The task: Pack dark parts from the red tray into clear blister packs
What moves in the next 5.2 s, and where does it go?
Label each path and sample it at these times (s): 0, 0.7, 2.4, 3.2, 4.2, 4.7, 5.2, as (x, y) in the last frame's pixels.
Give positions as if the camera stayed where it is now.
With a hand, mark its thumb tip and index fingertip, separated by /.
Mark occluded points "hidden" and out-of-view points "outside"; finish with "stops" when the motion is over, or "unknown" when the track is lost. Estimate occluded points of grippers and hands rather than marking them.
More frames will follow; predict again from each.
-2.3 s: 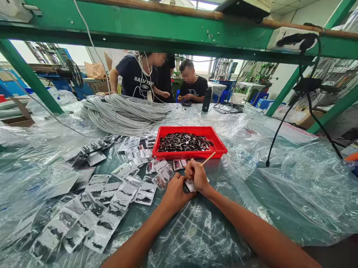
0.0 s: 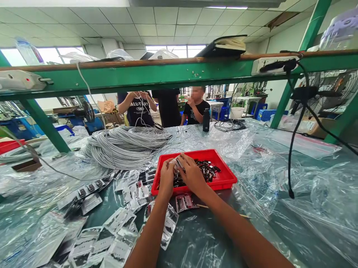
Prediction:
silver pack of dark parts: (179, 164) (174, 172) (172, 167) (173, 177) (170, 233) stops
right hand: (179, 167)/(175, 158) (178, 170)/(178, 165) (184, 168)/(180, 162) (178, 170)/(179, 169) (184, 166)/(176, 162) (190, 157)/(184, 155) (196, 150)/(190, 149)

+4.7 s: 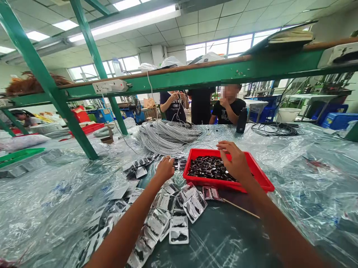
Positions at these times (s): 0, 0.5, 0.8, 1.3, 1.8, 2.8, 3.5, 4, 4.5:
white pack with red strip: hidden hidden (178, 151) (258, 217) stops
left hand: (172, 170)/(175, 162) (180, 164)/(184, 160) (178, 153)/(178, 150) (160, 174)/(160, 167) (144, 180)/(150, 161) (127, 159)/(129, 153) (188, 189)/(194, 181) (151, 163)/(148, 162) (156, 167)/(151, 163)
right hand: (222, 150)/(216, 148) (230, 145)/(224, 142) (236, 142)/(231, 138) (229, 149)/(224, 146) (166, 173)/(164, 169) (221, 181)/(212, 177) (285, 216)/(276, 206) (269, 216)/(259, 207) (280, 214)/(268, 205)

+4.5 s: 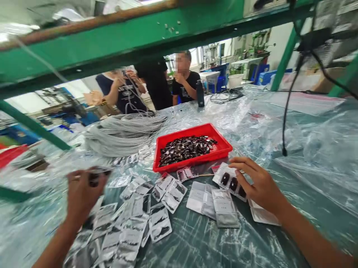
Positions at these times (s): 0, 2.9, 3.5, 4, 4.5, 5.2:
pile of silver packs: (131, 220) (131, 220) (122, 248) (113, 193) (100, 194) (100, 194)
left hand: (111, 180)/(105, 177) (69, 208)/(70, 200) outside/(126, 262) (111, 219)/(97, 209) (140, 208)/(141, 194) (136, 189)/(140, 182)
right hand: (238, 171)/(228, 168) (235, 186)/(231, 181) (216, 212)/(205, 200) (132, 206)/(132, 186) (189, 183)/(184, 176) (230, 213)/(221, 198)

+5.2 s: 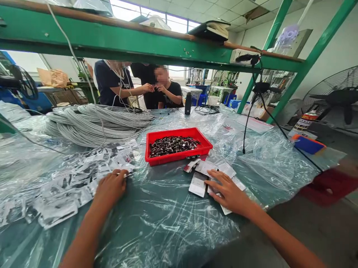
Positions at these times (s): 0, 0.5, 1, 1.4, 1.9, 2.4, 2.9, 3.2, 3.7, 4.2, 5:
thin wooden stick: hidden hidden hidden hidden (207, 253) (192, 197) (178, 193) (171, 182) (171, 181) (170, 180) (185, 201)
white labelled pack: hidden hidden (184, 198) (186, 201) (181, 196) (158, 213) (146, 231) (155, 201) (168, 202) (161, 194) (162, 197)
white labelled pack: hidden (224, 196) (216, 217) (216, 217) (215, 211) (223, 182) stops
white pack with red strip: hidden hidden (155, 177) (155, 177) (155, 177) (155, 177) (155, 177) (155, 177) (153, 188) (152, 183) (160, 181)
white pack with red strip: hidden hidden hidden (169, 184) (179, 179) (179, 179) (179, 179) (171, 179) (174, 177) (172, 178) (177, 172)
white labelled pack: hidden hidden (207, 186) (211, 188) (211, 188) (194, 192) (197, 190) (198, 189) (201, 187) (201, 187) (187, 185)
left hand: (122, 179)/(126, 174) (199, 184)/(199, 167) (178, 193)/(180, 178) (185, 214)/(185, 187) (189, 199)/(186, 178) (166, 216)/(153, 200) (141, 249)/(141, 201) (151, 215)/(156, 175) (168, 209)/(162, 186) (160, 204)/(163, 186) (165, 203)/(163, 183)
right hand: (210, 192)/(203, 183) (219, 177)/(220, 164) (210, 175)/(203, 171) (212, 160)/(207, 161) (213, 227)/(203, 212) (198, 193)/(196, 183) (187, 193)/(185, 180) (182, 182)/(172, 176) (185, 179)/(174, 175) (182, 181)/(171, 178) (196, 191)/(186, 192)

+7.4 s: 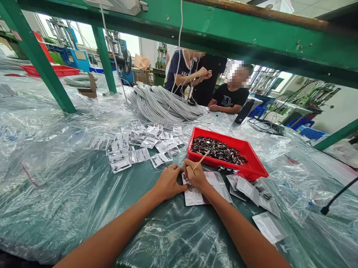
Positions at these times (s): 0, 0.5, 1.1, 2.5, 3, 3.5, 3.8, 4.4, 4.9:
thin wooden stick: (200, 162) (211, 157) (201, 156) (205, 154) (222, 160) (222, 161) (217, 159) (218, 160) (215, 158)
white pack with red strip: (187, 181) (191, 177) (190, 178) (193, 176) (169, 174) stops
white pack with red strip: (214, 178) (214, 178) (214, 178) hidden (208, 178) (206, 178) (206, 179) (198, 177) (196, 176)
left hand: (187, 185)/(184, 176) (192, 183)/(190, 172) (192, 184)/(189, 174) (196, 182)/(192, 173) (207, 187)/(201, 174) (205, 185)/(200, 176) (205, 186)/(200, 176) (199, 185)/(194, 174) (198, 183)/(193, 174)
right hand: (186, 168)/(187, 173) (198, 160)/(196, 163) (191, 164)/(192, 168) (196, 166)/(197, 170) (209, 162)/(208, 164) (207, 163)/(207, 166) (205, 167)/(206, 171) (202, 162)/(201, 165) (202, 165)/(202, 169)

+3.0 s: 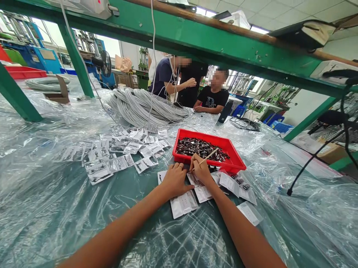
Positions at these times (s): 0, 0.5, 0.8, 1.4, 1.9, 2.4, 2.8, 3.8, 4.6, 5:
thin wooden stick: (205, 159) (205, 161) (200, 159) (201, 160) (198, 158) (197, 161) (193, 161) (198, 160) (221, 162) (203, 159)
white pack with red strip: (193, 179) (192, 179) (191, 179) (183, 179) (182, 178) (181, 178) (180, 179) (183, 177) (169, 167) (169, 167)
white labelled pack: (203, 193) (203, 193) (203, 193) (203, 193) (203, 193) (203, 193) (203, 193) (203, 193) (196, 182) (185, 178)
left hand: (193, 187)/(187, 175) (192, 186)/(187, 177) (192, 186)/(186, 177) (185, 186)/(181, 176) (184, 185)/(180, 177) (184, 186)/(180, 176) (184, 184)/(180, 177) (189, 183)/(183, 175) (195, 191)/(192, 179) (189, 184)/(185, 177)
right hand: (193, 162)/(193, 165) (192, 164)/(191, 167) (190, 168)/(191, 172) (187, 164)/(186, 166) (187, 166)/(186, 170) (184, 163)/(183, 167) (183, 166)/(183, 171) (188, 163)/(188, 167) (204, 162)/(202, 167) (189, 163)/(188, 166)

